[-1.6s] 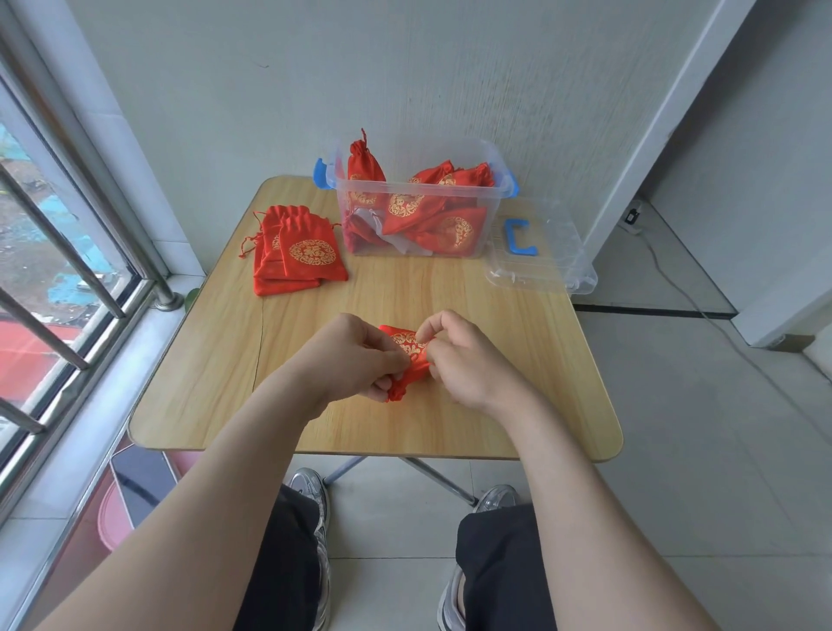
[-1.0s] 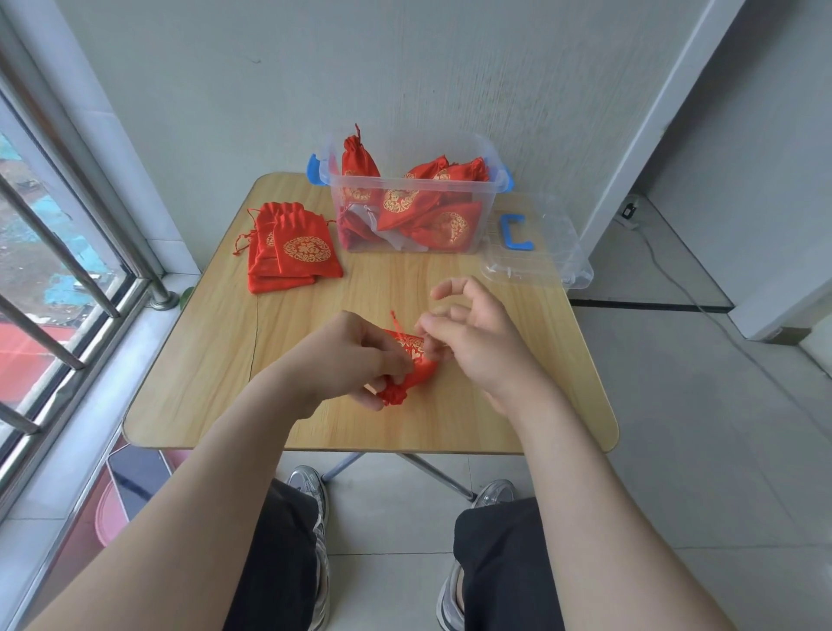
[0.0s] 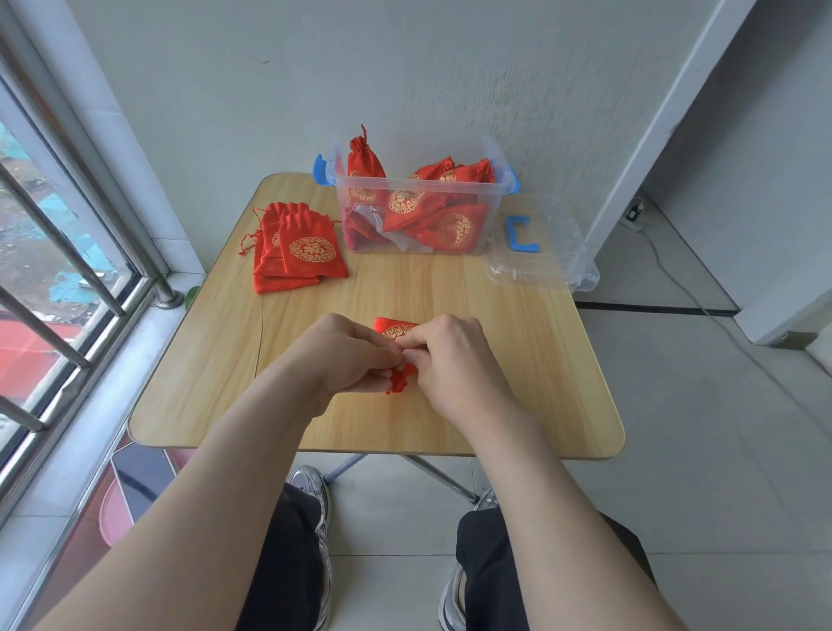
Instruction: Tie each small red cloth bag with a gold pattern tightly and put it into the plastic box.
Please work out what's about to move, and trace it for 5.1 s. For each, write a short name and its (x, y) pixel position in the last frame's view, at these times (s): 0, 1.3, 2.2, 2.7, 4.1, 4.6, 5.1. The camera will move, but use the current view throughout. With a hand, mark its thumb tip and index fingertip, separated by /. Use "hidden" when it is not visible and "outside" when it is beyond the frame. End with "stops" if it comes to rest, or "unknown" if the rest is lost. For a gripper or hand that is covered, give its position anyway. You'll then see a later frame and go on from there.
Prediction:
red drawstring bag with gold pattern: (397, 349) (417, 341) (417, 333) (410, 335) (403, 340) (411, 334) (409, 271)
left hand: (396, 357)/(396, 359) (393, 351)/(411, 334) (406, 338)/(409, 345) (389, 285)/(394, 335) (360, 305)/(374, 316) (399, 306)/(400, 314) (376, 236)/(381, 262)
right hand: (404, 349)/(389, 351) (420, 356)/(417, 354) (418, 344)/(412, 341) (419, 344)/(415, 341) (425, 357)/(425, 350) (436, 282)/(442, 280) (390, 288)/(395, 262)

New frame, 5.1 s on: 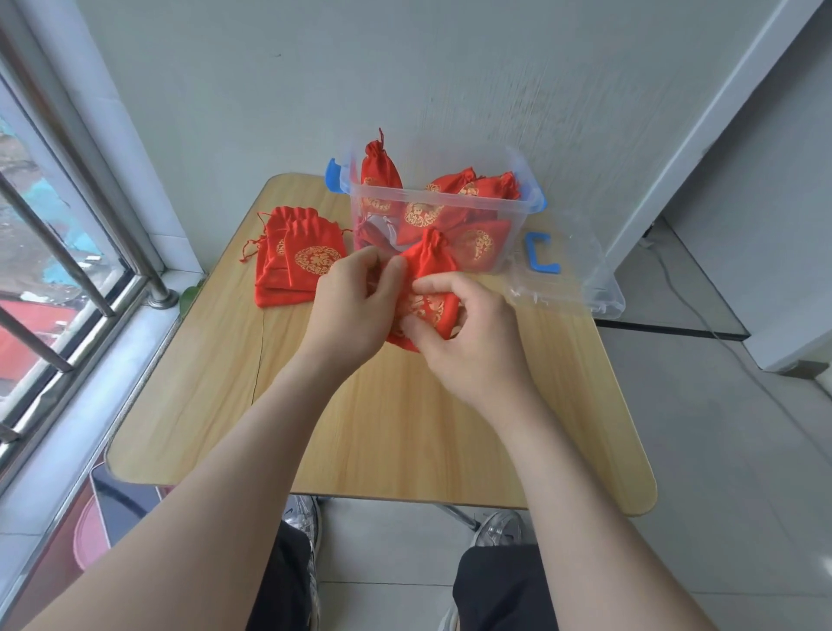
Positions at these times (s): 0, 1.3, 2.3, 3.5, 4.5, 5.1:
red drawstring bag with gold pattern: (426, 293) (426, 209) stops
red drawstring bag with gold pattern: (313, 252) (346, 264) (445, 302) (425, 265) (415, 308) (416, 302)
left hand: (396, 257)/(400, 286) (360, 287)/(366, 287) (402, 241)/(416, 261) (347, 245)/(361, 241) (407, 271)/(424, 280) (403, 257)/(412, 266)
right hand: (409, 317)/(416, 287) (422, 251)/(413, 264) (467, 303)/(447, 286) (502, 233)/(474, 236) (426, 258)/(419, 264) (450, 268)/(438, 254)

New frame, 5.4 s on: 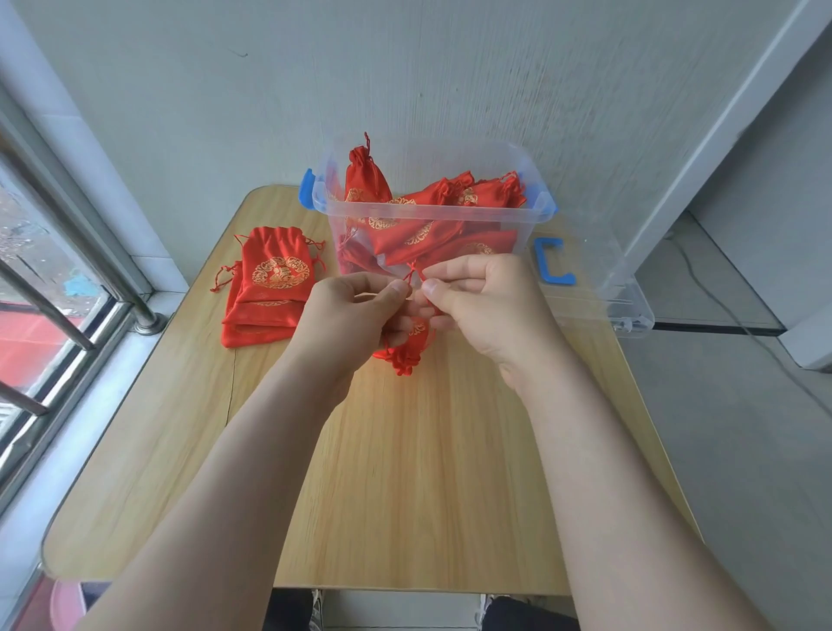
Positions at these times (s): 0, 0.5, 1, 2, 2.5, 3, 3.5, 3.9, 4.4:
red drawstring bag with gold pattern: (406, 343) (415, 338) (408, 348) (412, 339) (402, 320) (423, 331) (403, 321) (412, 325) (411, 329)
left hand: (401, 288)/(408, 299) (417, 293)/(428, 320) (409, 294)/(415, 327) (393, 305)/(412, 308) (386, 308)/(395, 301) (430, 305)/(429, 306) (355, 343)/(354, 362) (346, 354)/(340, 348) (404, 364)/(402, 365)
right hand: (431, 288)/(427, 281) (431, 290)/(436, 277) (419, 310)/(422, 291) (431, 304)/(423, 294) (433, 296)/(425, 306) (438, 294)/(428, 308) (473, 330)/(465, 340) (489, 354)/(485, 339) (434, 355)/(423, 351)

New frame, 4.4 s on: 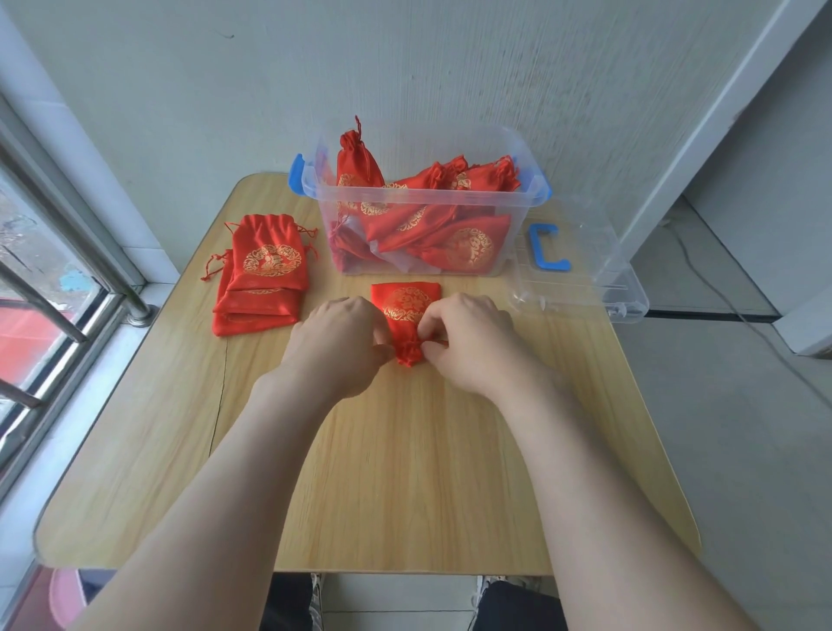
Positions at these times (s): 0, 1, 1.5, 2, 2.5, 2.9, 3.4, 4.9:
left hand: (397, 350)/(395, 351) (412, 341)/(395, 359) (410, 317)/(386, 349) (403, 299)/(391, 333) (407, 282)/(403, 314) (407, 276)/(403, 309) (405, 271)/(404, 299) (398, 323)/(399, 340)
right hand: (428, 341)/(416, 337) (425, 339)/(432, 358) (408, 343)/(408, 346) (398, 334)/(400, 342) (420, 313)/(401, 313) (410, 304)/(398, 310) (409, 294)/(409, 310) (434, 299)/(416, 274)

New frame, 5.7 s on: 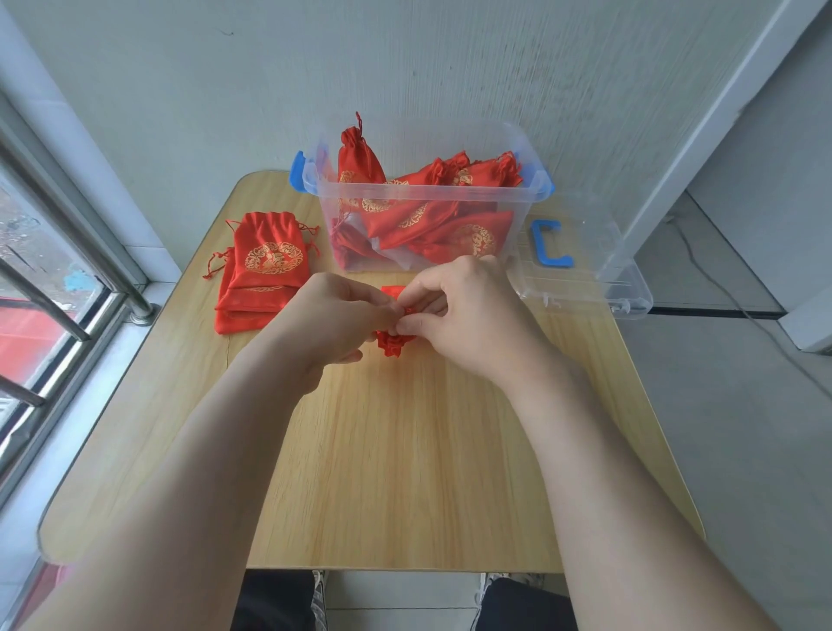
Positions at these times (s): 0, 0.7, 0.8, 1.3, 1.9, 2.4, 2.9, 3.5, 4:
red drawstring bag with gold pattern: (393, 323) (396, 314) (400, 313) (408, 307) (423, 298) (420, 322) (412, 311) (408, 318) (412, 308)
left hand: (399, 312)/(404, 320) (402, 308)/(386, 288) (398, 310)/(390, 293) (400, 291)/(407, 278) (412, 290)/(421, 289) (398, 291)/(378, 325) (373, 225)/(382, 295) (398, 265)/(385, 298) (389, 268)/(385, 305)
right hand: (399, 326)/(393, 308) (418, 305)/(396, 304) (419, 304)/(401, 310) (428, 312)/(424, 321) (426, 297)/(423, 294) (417, 314)/(412, 309) (426, 309)/(425, 309) (417, 315)/(419, 300) (433, 306)/(431, 310)

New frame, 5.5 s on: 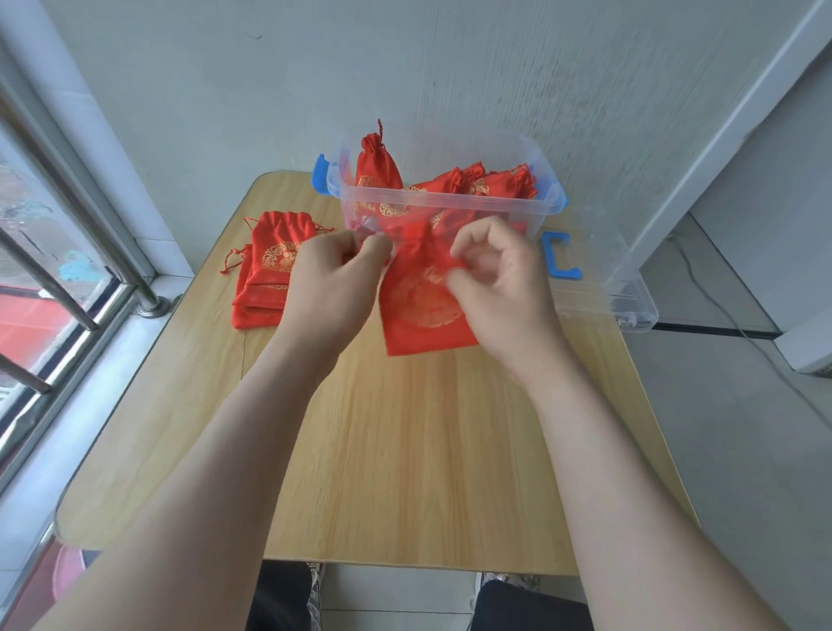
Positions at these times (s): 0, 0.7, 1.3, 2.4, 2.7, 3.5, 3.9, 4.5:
red drawstring bag with gold pattern: (424, 291) (426, 108) (409, 177) stops
red drawstring bag with gold pattern: (279, 250) (279, 250) (288, 274) (465, 302) (443, 318) (411, 293) (413, 298) (427, 286)
small stack of red drawstring bags: (261, 301) (261, 301) (263, 291) (274, 321) stops
left hand: (382, 234)/(370, 278) (326, 325)/(317, 320) (329, 326)/(310, 315) (435, 258)/(436, 269) (421, 243)/(435, 272) (371, 236)/(389, 241) (395, 234)/(398, 235) (364, 234)/(369, 223)
right hand: (453, 279)/(458, 256) (405, 165)/(439, 107) (374, 255)/(355, 252) (476, 315)/(461, 306) (456, 313)/(447, 322) (454, 264)/(445, 261) (463, 262)/(454, 261) (507, 260)/(495, 254)

